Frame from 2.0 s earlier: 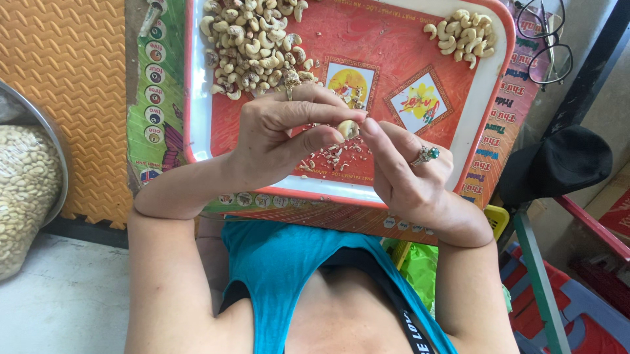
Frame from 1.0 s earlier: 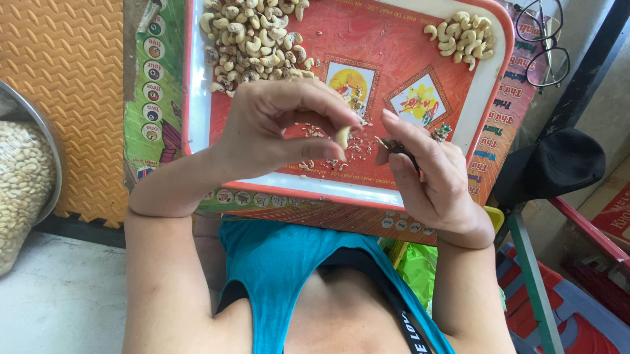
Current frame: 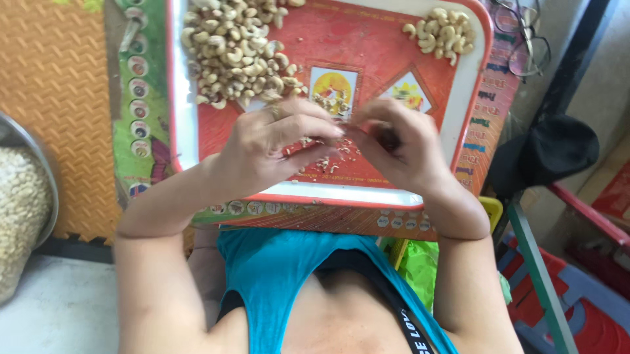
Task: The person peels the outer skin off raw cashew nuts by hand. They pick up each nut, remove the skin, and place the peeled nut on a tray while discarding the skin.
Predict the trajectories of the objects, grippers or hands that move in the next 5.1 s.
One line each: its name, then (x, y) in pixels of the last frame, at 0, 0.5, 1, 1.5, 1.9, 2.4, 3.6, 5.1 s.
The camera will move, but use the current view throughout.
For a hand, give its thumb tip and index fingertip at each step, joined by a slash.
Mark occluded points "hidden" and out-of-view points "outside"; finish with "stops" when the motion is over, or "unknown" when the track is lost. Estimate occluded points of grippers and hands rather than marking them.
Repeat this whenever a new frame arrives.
small dark-handled peeling knife: (388, 138) (486, 29) (482, 41) (466, 113) (387, 129) (359, 146) hidden (358, 147)
cashew nut: hidden hidden hidden hidden (330, 91) (341, 128) (340, 125) (340, 132)
left hand: (336, 151)/(337, 134) (272, 87)/(271, 75) (259, 16)/(278, 2) (268, 23)/(284, 23) (315, 107)/(328, 80) (331, 142)/(346, 109) (337, 141)/(340, 108) (330, 145)/(339, 110)
right hand: (349, 131)/(353, 123) (471, 23)/(465, 31) (455, 31)/(451, 38) (427, 101)/(420, 96) (392, 138)/(388, 89) (369, 153)/(360, 123) (360, 125)/(349, 120) (367, 159)/(361, 118)

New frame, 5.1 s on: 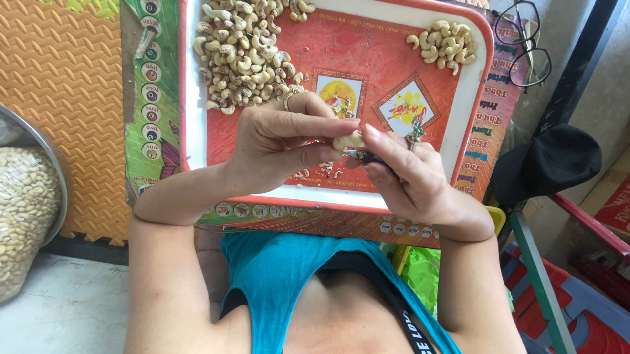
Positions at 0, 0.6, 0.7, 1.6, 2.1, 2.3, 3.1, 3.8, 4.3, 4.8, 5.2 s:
small dark-handled peeling knife: (364, 156) (353, 141) (355, 142) (370, 152) (360, 145) (367, 143) (394, 137) (401, 123) (486, 25) (480, 97) (384, 164)
left hand: (338, 154)/(347, 121) (337, 158)/(339, 120) (336, 159)/(336, 123) (344, 144)/(358, 117) (344, 146)/(355, 115) (344, 154)/(353, 118) (345, 154)/(355, 117) (328, 154)/(337, 124) (252, 34)/(265, 29) (297, 34)/(317, 6) (347, 124)/(350, 107)
right hand: (372, 168)/(368, 129) (367, 143)/(360, 134) (365, 142)/(360, 133) (380, 163)/(373, 125) (375, 153)/(366, 130) (375, 145)/(365, 132) (399, 150)/(389, 124) (392, 118)/(391, 115) (467, 19)/(465, 21) (449, 88)/(444, 79) (393, 169)/(378, 132)

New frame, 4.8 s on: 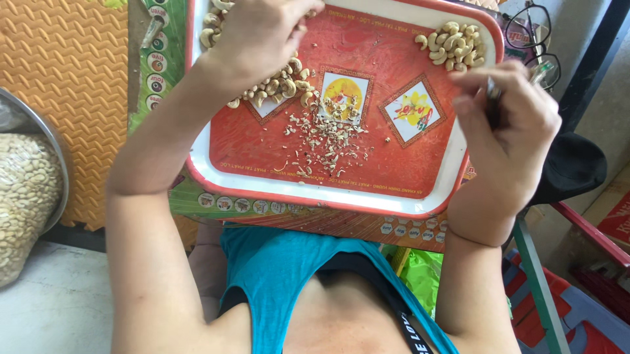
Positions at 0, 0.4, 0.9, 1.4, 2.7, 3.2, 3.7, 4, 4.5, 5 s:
small dark-handled peeling knife: (492, 100) (391, 165) (391, 150) (388, 143) hidden hidden hidden hidden (384, 155) (374, 157)
cashew nut: hidden (373, 118) (369, 134) (371, 131) (366, 144) (364, 146) (365, 143) (366, 144) (367, 139) (364, 146)
left hand: (308, 31)/(329, 3) (357, 123)/(361, 106) (360, 147)/(366, 123) (363, 147)/(378, 108) (363, 157)/(373, 125) (362, 156)/(379, 126) (367, 153)/(374, 123) (362, 154)/(373, 122) (361, 148)/(372, 120) (360, 159)/(365, 127)
right hand: (460, 91)/(457, 81) (401, 171)/(387, 133) (398, 159)/(390, 124) (396, 152)/(390, 120) (389, 160)/(370, 149) (396, 160)/(375, 148) (389, 154)/(372, 145) (399, 153)/(387, 140) (396, 166)/(389, 134) (388, 164)/(382, 141)

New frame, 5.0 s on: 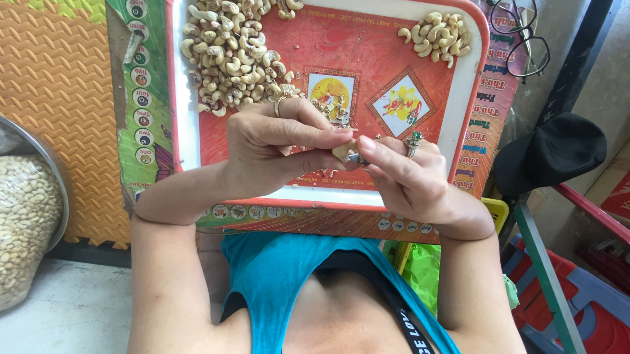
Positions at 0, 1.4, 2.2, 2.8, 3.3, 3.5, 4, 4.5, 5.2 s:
small dark-handled peeling knife: (357, 158) (357, 136) (366, 124) (371, 118) (375, 112) (394, 121) (375, 157) (361, 156) (357, 144)
cashew nut: (344, 149) (347, 130) (345, 120) (345, 122) (352, 129) (351, 134) (350, 144) (347, 145) (346, 136)
left hand: (340, 162)/(342, 131) (344, 150)/(341, 119) (344, 142)/(334, 114) (345, 146)/(327, 116) (349, 147)/(340, 114) (350, 139)/(361, 125) (342, 154)/(350, 127) (342, 154)/(348, 126) (340, 153)/(343, 119)
right hand: (372, 164)/(363, 142) (373, 140)/(366, 120) (372, 133)/(365, 101) (374, 130)/(360, 105) (381, 125)/(374, 90) (401, 130)/(389, 91) (376, 166)/(373, 128) (378, 164)/(367, 135) (371, 149)/(361, 123)

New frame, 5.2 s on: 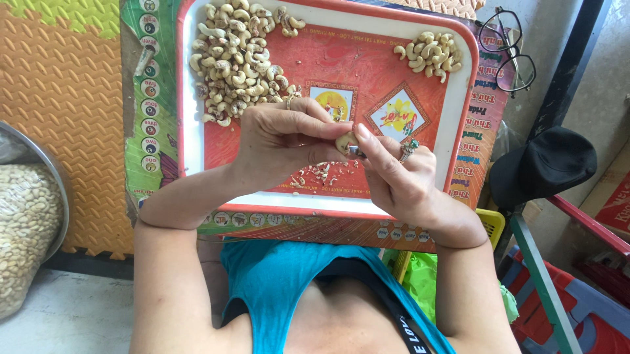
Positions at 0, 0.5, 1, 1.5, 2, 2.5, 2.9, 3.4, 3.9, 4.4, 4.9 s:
small dark-handled peeling knife: (356, 150) (356, 140) (361, 144) (366, 148) (371, 153) (370, 155) (364, 154) (368, 146) (372, 138) (375, 130) (382, 134)
cashew nut: (345, 143) (347, 140) (346, 136) (349, 136) (351, 141) (353, 141) (350, 145) (350, 144) (352, 132) (354, 130) (348, 123)
left hand: (340, 158)/(343, 127) (346, 158)/(346, 126) (348, 155)/(344, 127) (352, 154)/(346, 126) (347, 155)/(354, 125) (348, 153)/(357, 123) (345, 158)/(353, 129) (347, 156)/(352, 129) (349, 147)/(350, 125) (354, 146)/(356, 120) (346, 138)/(354, 105)
right hand: (369, 156)/(360, 131) (376, 145)/(353, 128) (378, 143)/(352, 127) (378, 140)/(352, 121) (378, 157)/(364, 124) (381, 160)/(361, 129) (380, 159)/(361, 133) (384, 146)/(356, 127) (380, 135)/(354, 113) (377, 134)/(362, 114) (385, 139)/(368, 111)

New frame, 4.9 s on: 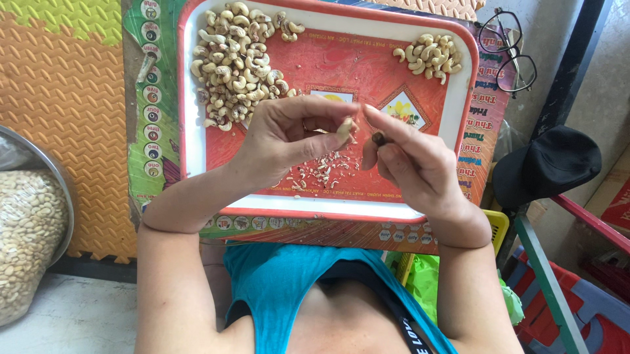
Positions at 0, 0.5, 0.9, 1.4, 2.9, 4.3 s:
small dark-handled peeling knife: (379, 139) (363, 147) (362, 146) (360, 144) (355, 136) hidden
left hand: (343, 143)/(351, 110) (343, 146)/(351, 114) (341, 153)/(349, 126) stops
right hand: (383, 144)/(365, 116) (371, 154)/(354, 125) (373, 150)/(350, 132) (374, 147)/(354, 121) (377, 142)/(351, 119) (376, 138)/(353, 118)

